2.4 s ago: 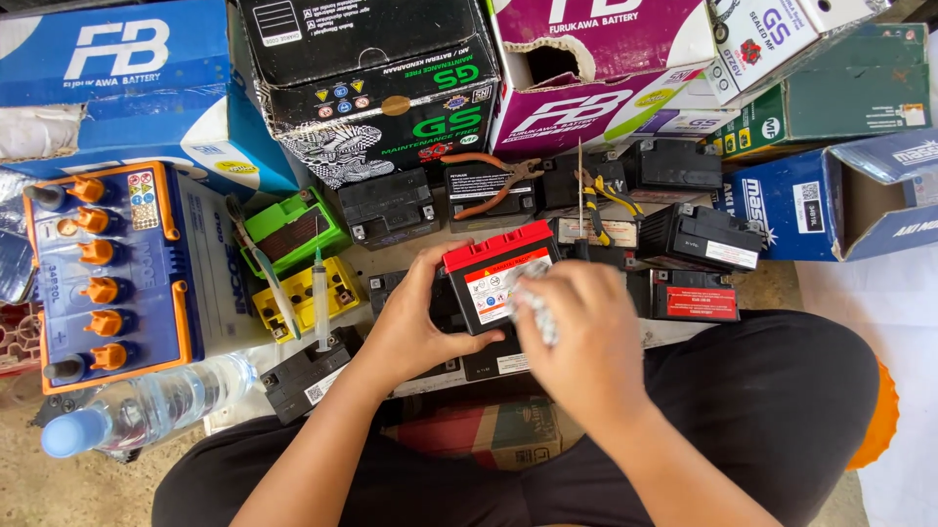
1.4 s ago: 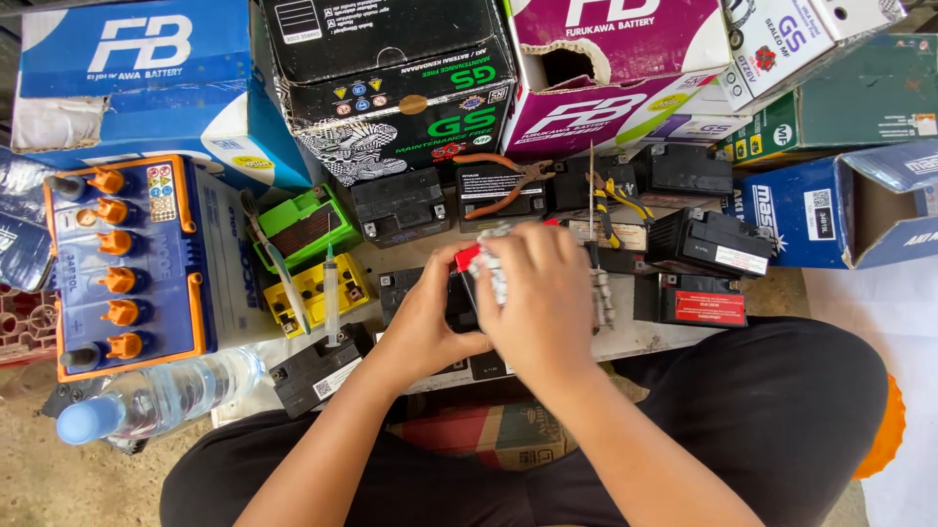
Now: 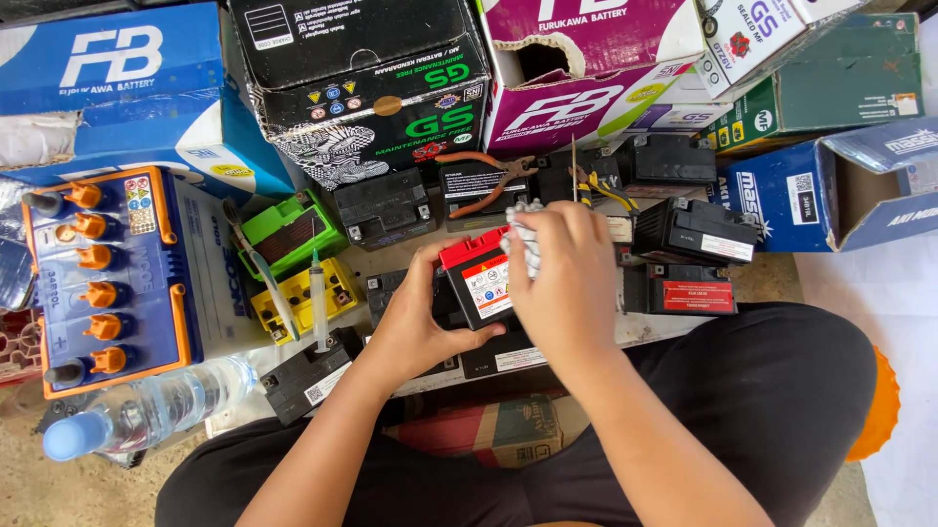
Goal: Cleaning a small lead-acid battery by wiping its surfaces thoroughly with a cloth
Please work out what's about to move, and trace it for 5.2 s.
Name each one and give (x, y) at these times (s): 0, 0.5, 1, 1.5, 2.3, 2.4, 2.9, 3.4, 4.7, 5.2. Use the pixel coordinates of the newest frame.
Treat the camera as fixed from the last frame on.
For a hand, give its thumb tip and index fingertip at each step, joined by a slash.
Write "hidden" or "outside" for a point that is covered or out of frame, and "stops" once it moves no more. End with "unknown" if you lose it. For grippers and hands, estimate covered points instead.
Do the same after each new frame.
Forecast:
white checkered cloth: (528, 246) (516, 254) (492, 282) (543, 247) (541, 249) (513, 256) (520, 285) (564, 275) (585, 306) (513, 294)
right hand: (519, 239)/(521, 222) (507, 256)/(505, 231) (438, 276)/(436, 253) (532, 238)/(536, 221) (528, 239)/(533, 223) (502, 254)/(505, 235) (508, 282)/(503, 260) (542, 250)/(546, 241) (561, 285)/(568, 278) (498, 285)/(500, 275)

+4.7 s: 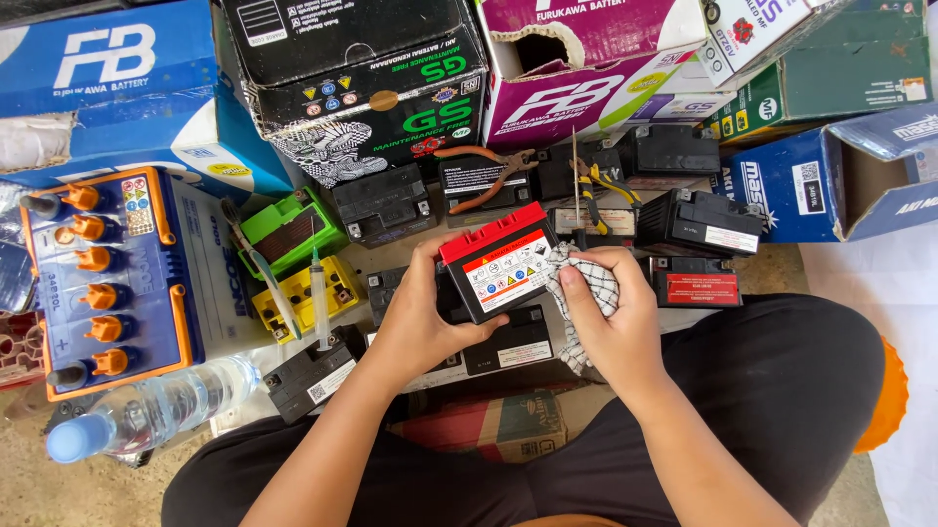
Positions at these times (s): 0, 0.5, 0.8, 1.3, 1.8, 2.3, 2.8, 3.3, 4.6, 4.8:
white checkered cloth: (585, 297) (512, 285) (518, 289) (509, 281) (538, 290) (511, 317) (536, 303) (563, 278) (565, 275) (547, 293)
left hand: (500, 325)/(461, 237) (496, 328)/(458, 238) (501, 323)/(458, 237) (501, 335)/(472, 239) (472, 295)/(486, 244) (482, 292)/(482, 246) stops
right hand: (560, 276)/(567, 269) (496, 278)/(498, 267) (499, 278)/(501, 268) (495, 276)/(495, 263) (515, 280)/(517, 268) (490, 334)/(488, 324) (524, 288)/(522, 281) (554, 256)/(559, 249) (556, 254)/(561, 247) (536, 269)/(542, 263)

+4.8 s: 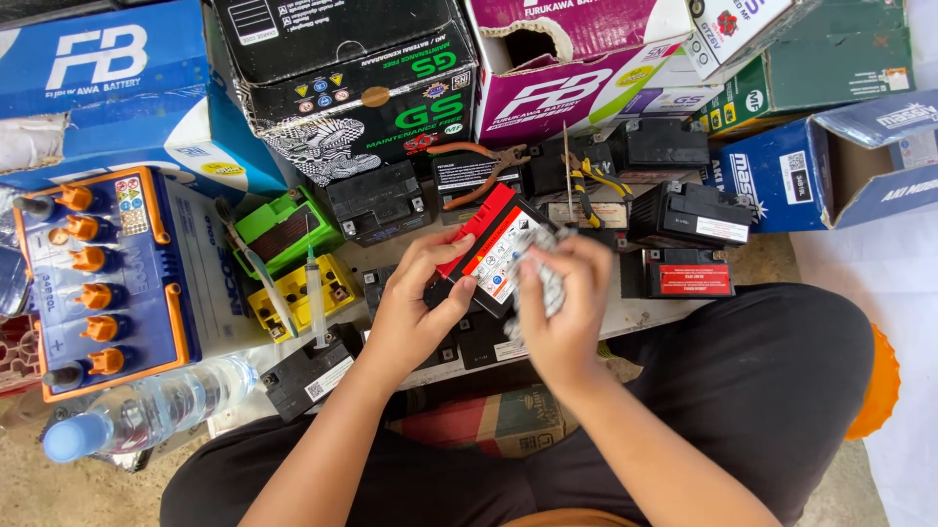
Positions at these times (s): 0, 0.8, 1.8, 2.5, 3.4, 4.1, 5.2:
white checkered cloth: (539, 284) (531, 298) (521, 303) (537, 280) (530, 292) (514, 309) (511, 314)
right hand: (528, 262)/(533, 255) (515, 277)/(521, 269) (502, 295)/(504, 286) (518, 265)/(531, 251) (512, 274)/(517, 267) (496, 308)/(502, 288) (492, 309)/(493, 299)

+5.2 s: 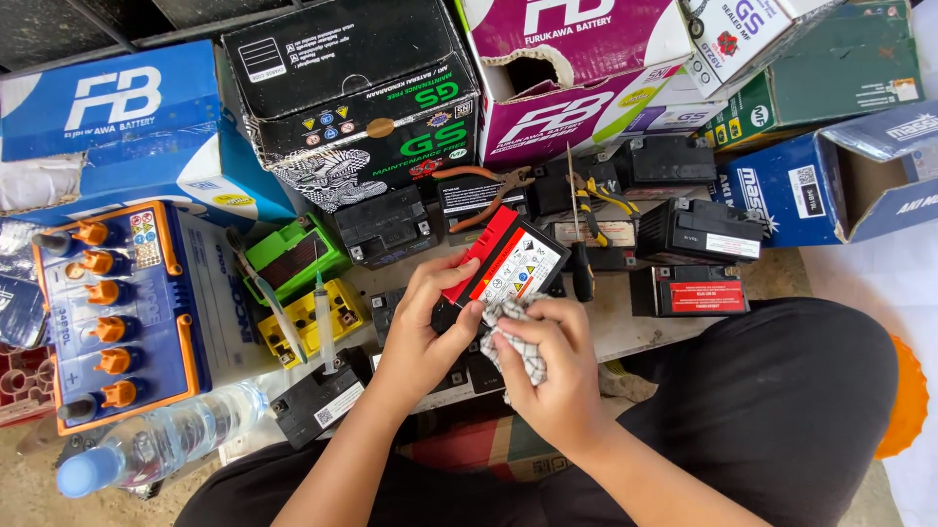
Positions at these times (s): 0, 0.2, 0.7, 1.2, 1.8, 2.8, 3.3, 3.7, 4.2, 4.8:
small black battery with red top: (503, 266) (500, 270) (504, 268) (506, 269) (497, 272) (494, 271) (517, 254) (525, 268) stops
white checkered cloth: (517, 340) (547, 308) (526, 334) (523, 335) (567, 272) (647, 271) (627, 253) (602, 273) (599, 277) (603, 284)
left hand: (481, 302)/(476, 260) (481, 302)/(476, 260) (480, 303)/(478, 261) (482, 309)/(478, 269) (483, 304)/(452, 247) (529, 250)/(494, 236) (554, 290)/(532, 185) (554, 295)/(552, 193) stops
right hand: (498, 334)/(500, 325) (527, 287)/(530, 281) (509, 322)/(511, 314) (505, 330)/(513, 321) (552, 258)/(554, 253) (610, 242)/(595, 240) (608, 211)/(591, 209) (581, 248)/(577, 235) (580, 247)/(573, 239) (580, 254)/(577, 255)

